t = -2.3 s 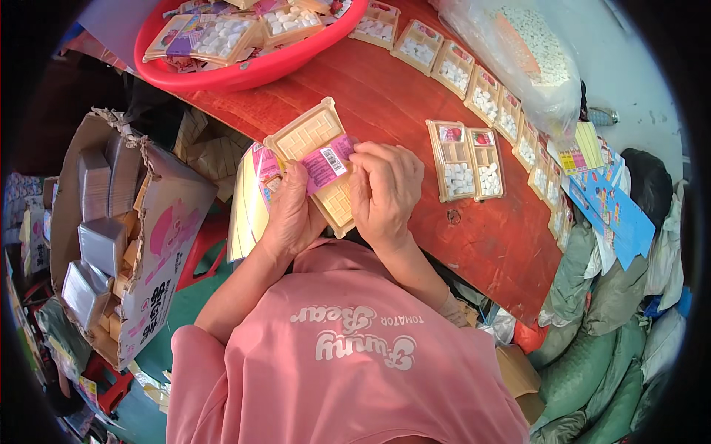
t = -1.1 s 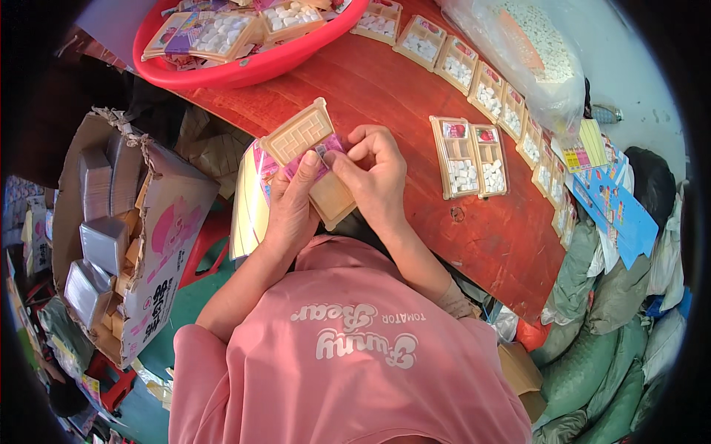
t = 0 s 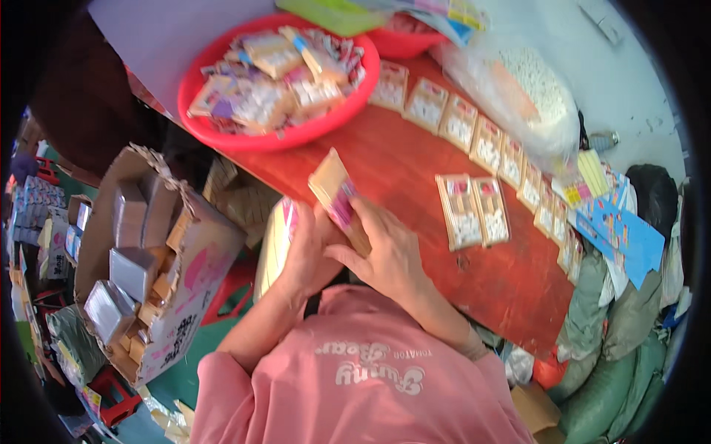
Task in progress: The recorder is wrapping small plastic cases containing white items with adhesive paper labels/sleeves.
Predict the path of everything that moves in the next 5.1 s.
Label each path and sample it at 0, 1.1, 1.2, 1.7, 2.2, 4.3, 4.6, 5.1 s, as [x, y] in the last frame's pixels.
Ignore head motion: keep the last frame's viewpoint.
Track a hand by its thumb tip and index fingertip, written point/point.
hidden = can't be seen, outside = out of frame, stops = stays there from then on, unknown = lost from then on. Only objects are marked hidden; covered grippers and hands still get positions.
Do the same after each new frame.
tan plastic case of white pieces: [339, 200] [252, 62] [250, 65] [275, 66] stops
yellow label backing sheet: [274, 246] [274, 246] [287, 253] [278, 256] [274, 260] [262, 296] [264, 294] [271, 289]
pink adhesive label strip: hidden [299, 245] [299, 245] [283, 250] [269, 262] [277, 277] [277, 272] [286, 270]
yellow adhesive label strip: hidden hidden hidden [303, 234] [288, 245] hidden hidden hidden
yellow adhesive label strip: hidden hidden hidden [319, 224] [291, 218] hidden hidden hidden
left hand: [294, 197]/[347, 181] [277, 203]/[277, 203] [288, 218]/[281, 211] [272, 217]/[266, 212] [253, 223]/[258, 228] [243, 254]/[248, 252] [249, 254]/[255, 253] [258, 251]/[259, 247]
right hand: [342, 228]/[353, 199] [269, 49]/[271, 56] [271, 55]/[277, 59] [317, 188]/[315, 181] [286, 220]/[285, 211] [275, 250]/[269, 256] [267, 239]/[267, 234] [277, 235]/[280, 234]

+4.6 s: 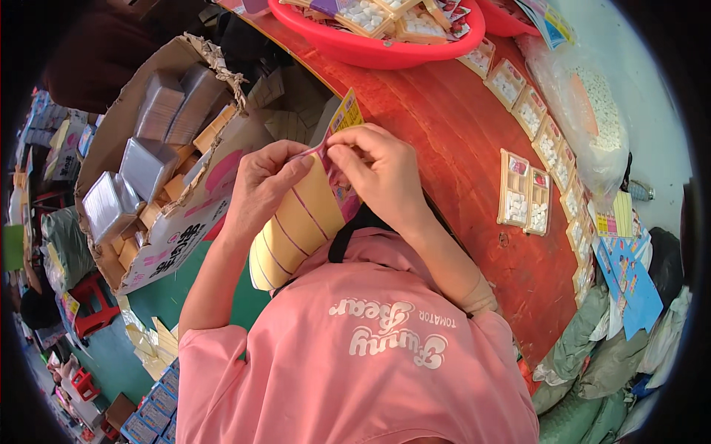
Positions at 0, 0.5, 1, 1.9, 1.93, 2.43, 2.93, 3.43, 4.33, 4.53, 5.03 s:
tan plastic case of white pieces: [513, 189] [513, 189] [513, 189] [513, 189] [513, 189] [479, 182] [458, 188] [456, 189] [427, 194] stops
yellow label backing sheet: [304, 211] [312, 206] [312, 214] [353, 192] [367, 196] [351, 174] stops
pink adhesive label strip: [339, 183] [349, 185] [347, 195] [494, 281] [494, 281] [493, 296] [464, 248] [471, 175] [428, 186] [428, 186] [419, 176]
left hand: [308, 158]/[312, 161] [318, 159]/[318, 156] [329, 160]/[328, 162] [345, 169]/[340, 141] [369, 175]/[369, 144] [471, 225]/[494, 196] [438, 183]/[455, 164] [442, 161]/[436, 156] [396, 181]/[392, 182] [409, 187]/[402, 191] [400, 177]/[414, 168]
right hand: [335, 147]/[335, 142] [345, 146]/[347, 148] [354, 147]/[339, 133] [529, 287]/[533, 275] [531, 289]/[535, 277] [536, 316]/[540, 301] [507, 222]/[507, 213] [498, 188]/[500, 189] [447, 187]/[462, 188] [447, 187]/[462, 187] [444, 173]/[435, 175]

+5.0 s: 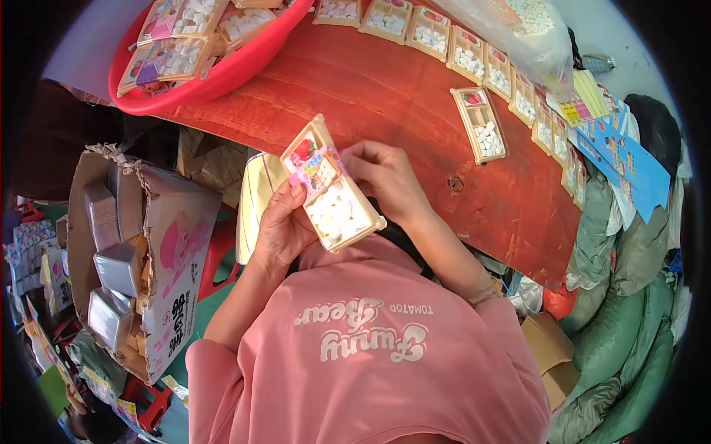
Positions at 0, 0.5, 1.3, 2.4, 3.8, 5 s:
tan plastic case of white pieces: [329, 185] [298, 185] [230, 92] [279, 143] hidden hidden
yellow label backing sheet: [256, 202] [256, 202] [256, 202] [256, 202] [272, 213] [239, 225]
pink adhesive label strip: [317, 172] [292, 171] [209, 85] [276, 131] hidden hidden
left hand: [300, 183]/[316, 162] [297, 179]/[319, 181] [194, 107]/[217, 89] [257, 141]/[267, 120] [272, 160]/[251, 162] [203, 192]/[209, 197]
right hand: [345, 152]/[340, 158] [306, 174]/[320, 164] [322, 136]/[318, 146] [317, 127]/[318, 114] [313, 199]/[308, 183] [231, 170]/[220, 146]

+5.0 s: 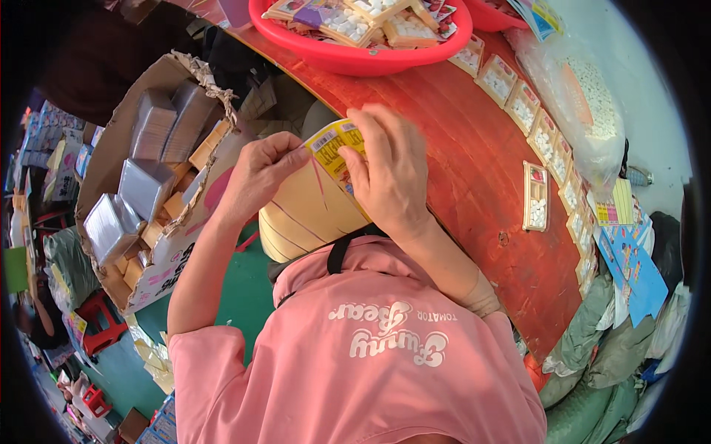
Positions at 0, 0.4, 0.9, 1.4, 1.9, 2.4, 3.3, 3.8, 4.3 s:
tan plastic case of white pieces: [535, 196] [535, 196] [535, 196] [535, 196] [535, 196] [533, 208] [490, 252] [477, 246] [461, 246]
yellow label backing sheet: [317, 198] [346, 200] [369, 202] [410, 198] [444, 143] [455, 141] stops
yellow adhesive label strip: [337, 164] [368, 172] [408, 183] [457, 183] [576, 304] [519, 300] [487, 256] [485, 239] [463, 239]
yellow adhesive label strip: [355, 144] [379, 120] [404, 124] [452, 215] [496, 133] [512, 142] stops
left hand: [307, 150]/[305, 158] [352, 148]/[349, 144] [392, 157]/[392, 150] [433, 134]/[438, 142] [461, 81]/[464, 81] [532, 213]/[543, 195] [475, 219]/[483, 207] [464, 227]/[458, 215] [434, 227]/[425, 220]
right hand: [355, 144]/[362, 119] [374, 147]/[379, 140] [419, 153]/[407, 150] [475, 172]/[483, 167] [571, 269]/[568, 267] [542, 273]/[542, 272] [522, 260]/[533, 248] [509, 241]/[519, 236] [486, 245]/[497, 238]

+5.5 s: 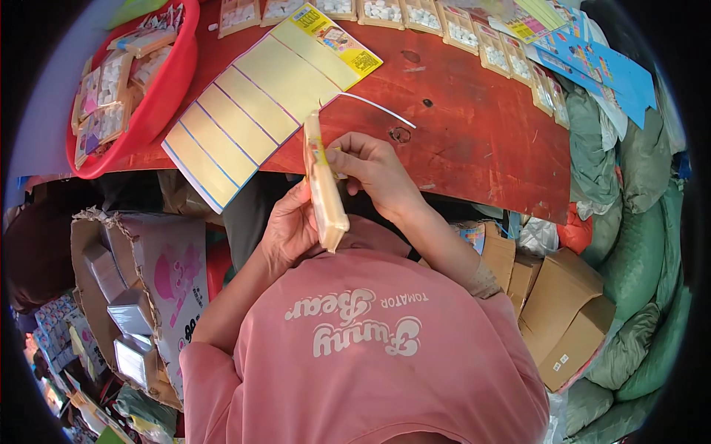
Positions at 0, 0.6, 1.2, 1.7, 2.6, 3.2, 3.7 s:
tan plastic case of white pieces: [323, 183] [280, 177] [275, 177] [235, 123] [131, 31] stops
yellow label backing sheet: [267, 102] [267, 102] [267, 102] [267, 102] [267, 113] [318, 158] [318, 158]
yellow adhesive label strip: [318, 158] [287, 154] [278, 154] [209, 91] hidden hidden hidden
yellow adhesive label strip: [336, 39] [336, 39] [336, 39] [336, 39] [331, 51] [389, 89] [396, 95]
left hand: [299, 183]/[324, 172] [266, 166]/[305, 164] [260, 164]/[297, 162] [184, 123]/[212, 109] [286, 47]/[275, 36] [332, 66]/[332, 70] [337, 74]/[338, 74]
right hand: [327, 150]/[327, 157] [292, 157]/[299, 156] [290, 162]/[304, 147] [311, 117]/[308, 109] [346, 66]/[353, 37] [348, 67]/[353, 61] [355, 68]/[359, 63]

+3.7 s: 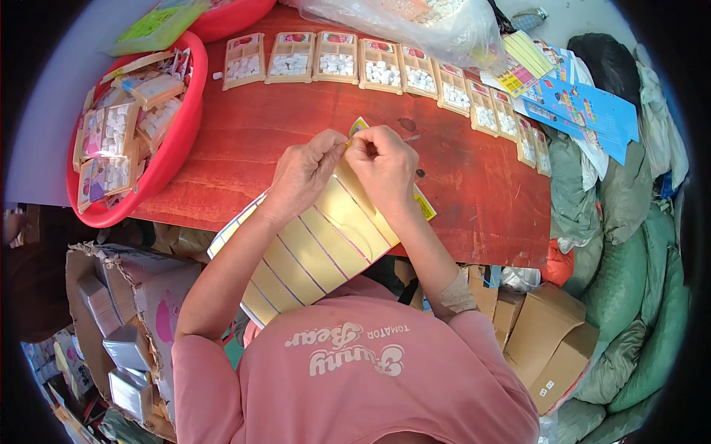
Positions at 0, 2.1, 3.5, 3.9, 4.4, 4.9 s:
tan plastic case of white pieces: [243, 60] [243, 60] [257, 91] [304, 182] [302, 199] [302, 199]
yellow label backing sheet: [320, 228] [311, 189] [458, 199] stops
yellow adhesive label strip: [394, 172] [484, 61] [515, 128] [330, 194] [301, 165] [305, 175]
left hand: [340, 147]/[341, 145] [384, 136]/[374, 129] [274, 80]/[258, 61] [330, 184]/[293, 146] [197, 173]/[250, 163] [255, 170]/[266, 173]
right hand: [357, 140]/[361, 136] [417, 121]/[449, 80] [461, 176]/[509, 135] [366, 227]/[385, 198] [352, 155]/[359, 150] [348, 158]/[359, 152]

